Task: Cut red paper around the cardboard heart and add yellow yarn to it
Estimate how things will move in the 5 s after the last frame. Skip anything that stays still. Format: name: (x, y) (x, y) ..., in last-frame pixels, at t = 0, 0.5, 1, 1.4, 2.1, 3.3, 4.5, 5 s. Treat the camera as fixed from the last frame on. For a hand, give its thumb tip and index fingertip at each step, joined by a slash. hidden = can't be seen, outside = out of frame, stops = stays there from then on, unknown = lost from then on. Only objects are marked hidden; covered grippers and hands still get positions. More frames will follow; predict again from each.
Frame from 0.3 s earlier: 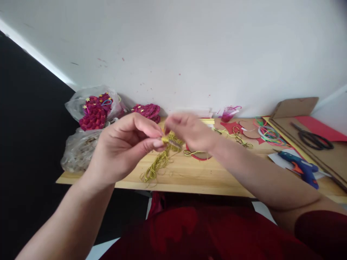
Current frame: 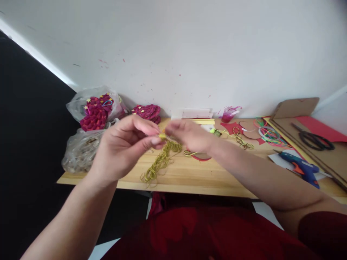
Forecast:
small cardboard yarn winder: (164, 136) (163, 137) (147, 121) (145, 125) hidden (148, 145) (165, 137) (161, 142)
tangled bundle of yellow yarn: (160, 159) (165, 156) (152, 170) (150, 170) (154, 160) (157, 153) (174, 151) (165, 159)
left hand: (158, 139)/(155, 135) (159, 138)/(154, 134) (147, 132)/(139, 126) (147, 131)/(144, 121) (148, 133)/(144, 130) (141, 140)/(134, 137) (159, 140)/(160, 135) (159, 143)/(153, 140)
right hand: (161, 136)/(167, 147) (157, 129)/(161, 141) (147, 137)/(156, 150) (146, 138)/(154, 150) (144, 130)/(152, 144) (142, 120)/(149, 139) (164, 123)/(167, 136) (161, 136)/(165, 145)

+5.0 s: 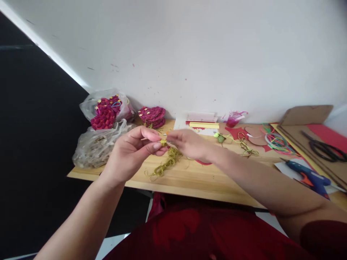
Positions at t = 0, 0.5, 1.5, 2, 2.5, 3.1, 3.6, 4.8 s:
small cardboard yarn winder: (164, 143) (162, 147) (165, 153) (141, 130) (116, 128) (122, 132) (119, 131) (73, 119)
tangled bundle of yellow yarn: (168, 160) (170, 156) (175, 155) (172, 155) (181, 149) (182, 146) (183, 143) (176, 157)
left hand: (162, 145)/(157, 141) (164, 150)/(160, 144) (160, 149)/(158, 145) (140, 135)/(139, 124) (118, 132)/(115, 127) (123, 135)/(119, 129) (124, 134)/(120, 133) (85, 128)/(77, 121)
right hand: (165, 137)/(169, 147) (165, 138)/(167, 147) (161, 141)/(164, 150) (170, 154)/(166, 148) (171, 134)/(173, 140) (171, 134)/(176, 137) (174, 128)/(172, 127) (178, 145)/(173, 146)

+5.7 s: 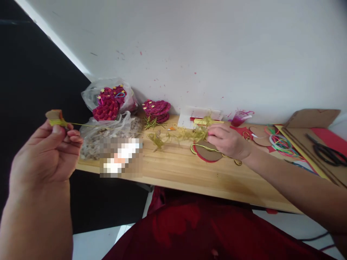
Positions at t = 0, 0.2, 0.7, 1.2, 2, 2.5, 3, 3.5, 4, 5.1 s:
small cardboard yarn winder: (56, 119) (72, 120) (143, 126) (146, 135) (162, 141) (163, 145) (152, 146) (148, 144) (140, 143) hidden
tangled bundle of yellow yarn: (187, 135) (194, 150) (172, 163) (172, 163) (172, 163) (172, 163) (191, 154) (201, 165) (200, 163) (215, 166)
left hand: (73, 128)/(61, 120) (81, 130)/(74, 124) (143, 134)/(141, 120) (149, 145)/(145, 140) (159, 143)/(154, 142) (162, 147)/(163, 140) (158, 149)/(155, 145) (154, 149)/(151, 144) (146, 147)/(143, 143) (199, 163)/(197, 158)
right hand: (212, 136)/(209, 143) (217, 151)/(216, 157) (149, 128)/(142, 133) (151, 145)/(151, 154) (165, 151)/(165, 158) (178, 143)/(172, 143) (205, 145)/(208, 146) (230, 168)/(225, 171) (204, 163)/(208, 164) (209, 153)/(207, 153)

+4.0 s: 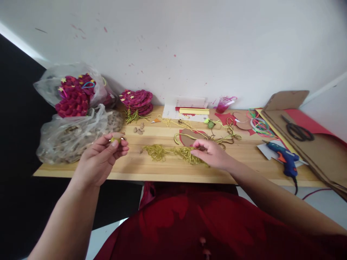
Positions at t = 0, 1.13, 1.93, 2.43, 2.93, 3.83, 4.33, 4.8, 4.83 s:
small cardboard yarn winder: (114, 139) hidden hidden hidden hidden (129, 142) (128, 131) (128, 127) (129, 128)
tangled bundle of yellow yarn: (182, 154) (194, 155) (184, 160) (190, 151) (208, 153) (216, 155) (179, 158) stops
left hand: (122, 144)/(120, 139) (184, 153)/(182, 148) (162, 163)/(170, 156) unknown
right hand: (189, 152)/(193, 152) (192, 142)/(191, 142) (197, 155)/(196, 149) (208, 136)/(209, 139) (236, 134)/(238, 137) (160, 163)/(157, 152) (187, 158)/(181, 150) (180, 165)/(190, 160) (179, 165)/(189, 161)

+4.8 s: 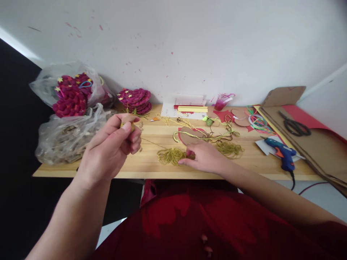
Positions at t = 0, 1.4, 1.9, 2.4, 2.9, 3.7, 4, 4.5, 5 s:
small cardboard yarn winder: (128, 125) (124, 136) (97, 128) (128, 128) (144, 125) (163, 139) (160, 136) (146, 132) (147, 129)
tangled bundle of yellow yarn: (179, 155) (195, 147) (184, 153) (182, 157) (182, 157) (182, 157) (182, 157) (189, 154) (202, 153)
left hand: (133, 125)/(137, 121) (129, 139)/(133, 135) (108, 134)/(105, 130) (140, 131)/(136, 123) (144, 131)/(137, 126) (161, 143)/(158, 137) (161, 139)/(160, 133) (149, 135)/(145, 126) (148, 134)/(144, 126)
right hand: (179, 162)/(189, 158) (202, 132)/(203, 137) (190, 151)/(180, 148) (144, 134)/(134, 137) (152, 137)/(156, 144) (166, 144)/(169, 151) (179, 140)/(175, 140) (220, 158)/(221, 156) (220, 150)/(222, 148)

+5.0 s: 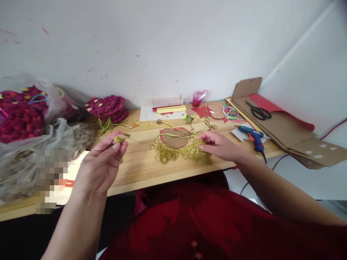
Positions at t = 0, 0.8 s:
small cardboard yarn winder: (119, 139) (169, 138)
tangled bundle of yellow yarn: (184, 152) (183, 163)
left hand: (122, 144)/(117, 135) (167, 144)/(164, 135)
right hand: (199, 146)/(201, 143) (179, 158)/(182, 156)

